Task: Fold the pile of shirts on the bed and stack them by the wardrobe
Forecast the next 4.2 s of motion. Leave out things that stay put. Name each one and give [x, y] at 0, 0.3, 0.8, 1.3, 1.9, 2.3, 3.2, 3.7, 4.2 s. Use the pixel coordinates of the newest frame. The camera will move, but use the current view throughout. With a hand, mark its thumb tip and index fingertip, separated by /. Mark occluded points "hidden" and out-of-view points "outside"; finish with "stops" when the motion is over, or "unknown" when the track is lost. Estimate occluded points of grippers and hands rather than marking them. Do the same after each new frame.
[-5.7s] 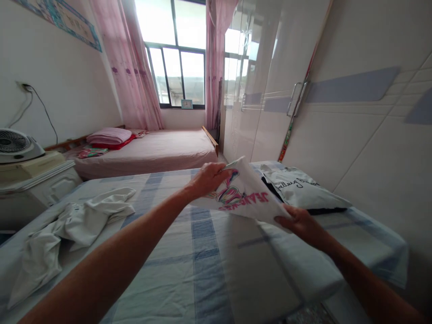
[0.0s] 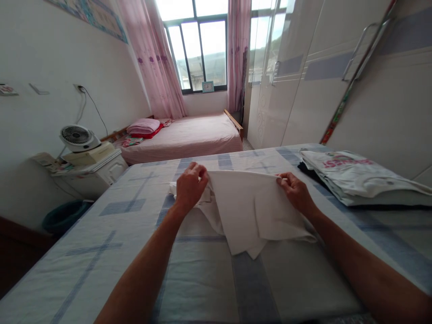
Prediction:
white T-shirt with blue bow print: [246, 207] [251, 195] [290, 203] [238, 179] [233, 227] [236, 223] [214, 234] [216, 221] [217, 209]
left hand: [205, 174]/[207, 177] [199, 162]/[203, 163] [208, 196]/[214, 194] [132, 191]/[142, 184] [176, 212]/[178, 211] [206, 186]/[209, 178] [116, 228]/[126, 217] unknown
right hand: [276, 180]/[275, 181] [308, 152]/[307, 154] [338, 145]/[337, 147] [325, 158]/[321, 159] [283, 187]/[281, 183] [262, 178]/[258, 178] [307, 214]/[298, 208] unknown

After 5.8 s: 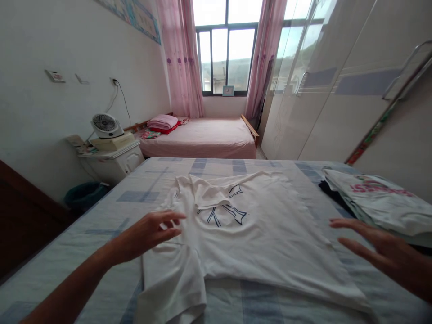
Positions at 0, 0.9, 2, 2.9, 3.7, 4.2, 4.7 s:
white T-shirt with blue bow print: [240, 234] [234, 224] [230, 225] [233, 218] [235, 224] stops
left hand: [178, 232]/[186, 224] [206, 152]/[205, 150] [187, 198]/[186, 194] [192, 166]/[192, 166] [197, 198]/[196, 189] stops
right hand: [338, 242]/[327, 227] [283, 205]/[278, 198] [255, 182]/[254, 176] [278, 170]/[277, 171] [271, 200]/[270, 190] [285, 198]/[285, 189] [285, 197]/[286, 189]

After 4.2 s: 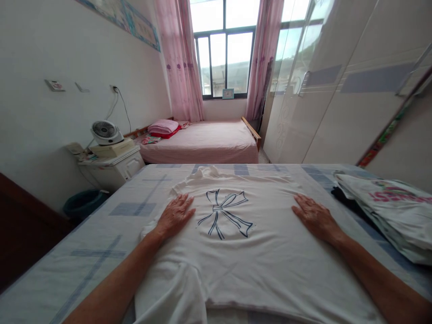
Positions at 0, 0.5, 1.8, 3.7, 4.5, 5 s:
white T-shirt with blue bow print: [240, 238] [240, 238] [247, 231] [242, 237] [233, 141] [240, 210]
left hand: [194, 210]/[194, 198] [194, 210]/[194, 198] [223, 178]/[225, 177] [188, 183]/[181, 177] [159, 100]/[152, 87] [165, 222]/[168, 211]
right hand: [295, 207]/[294, 197] [296, 207]/[295, 197] [289, 175]/[288, 177] [301, 192]/[302, 190] [336, 113]/[340, 99] [337, 227]/[329, 215]

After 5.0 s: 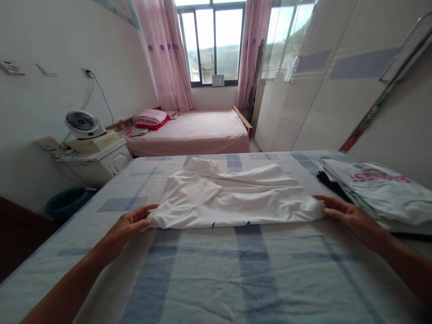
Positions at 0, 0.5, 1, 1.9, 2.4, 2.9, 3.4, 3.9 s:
white T-shirt with blue bow print: [233, 198] [231, 205] [232, 207] [236, 209] [240, 202] [239, 194] [242, 198] [239, 207]
left hand: [157, 215]/[160, 204] [154, 225]/[157, 211] [151, 240]/[156, 227] [191, 162]/[192, 163] [193, 161]/[195, 156] [164, 225]/[177, 216] [155, 219]/[163, 210] [196, 229]/[204, 213]
right hand: [321, 207]/[313, 196] [328, 211]/[323, 199] [327, 219]/[321, 209] [275, 158]/[275, 161] [285, 158]/[285, 154] [324, 227]/[309, 218] [343, 223]/[327, 216] [286, 231]/[276, 210]

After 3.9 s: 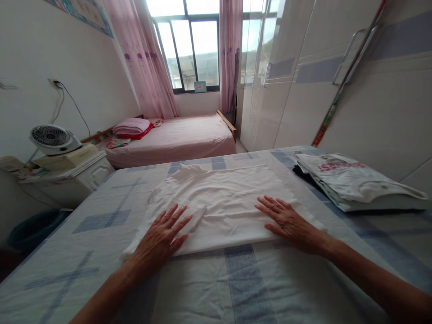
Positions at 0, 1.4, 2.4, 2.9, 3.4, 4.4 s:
white T-shirt with blue bow print: [224, 207] [229, 211] [229, 216] [231, 217] [224, 217] [221, 220]
left hand: [183, 234]/[190, 217] [173, 174]/[172, 173] [167, 211]/[168, 203] [160, 209]/[166, 199] [167, 216]/[169, 204] [166, 220]/[173, 214]
right hand: [267, 223]/[257, 205] [267, 165]/[263, 163] [286, 197]/[283, 197] [294, 196]/[291, 195] [260, 196]/[256, 190] [200, 214]/[194, 211]

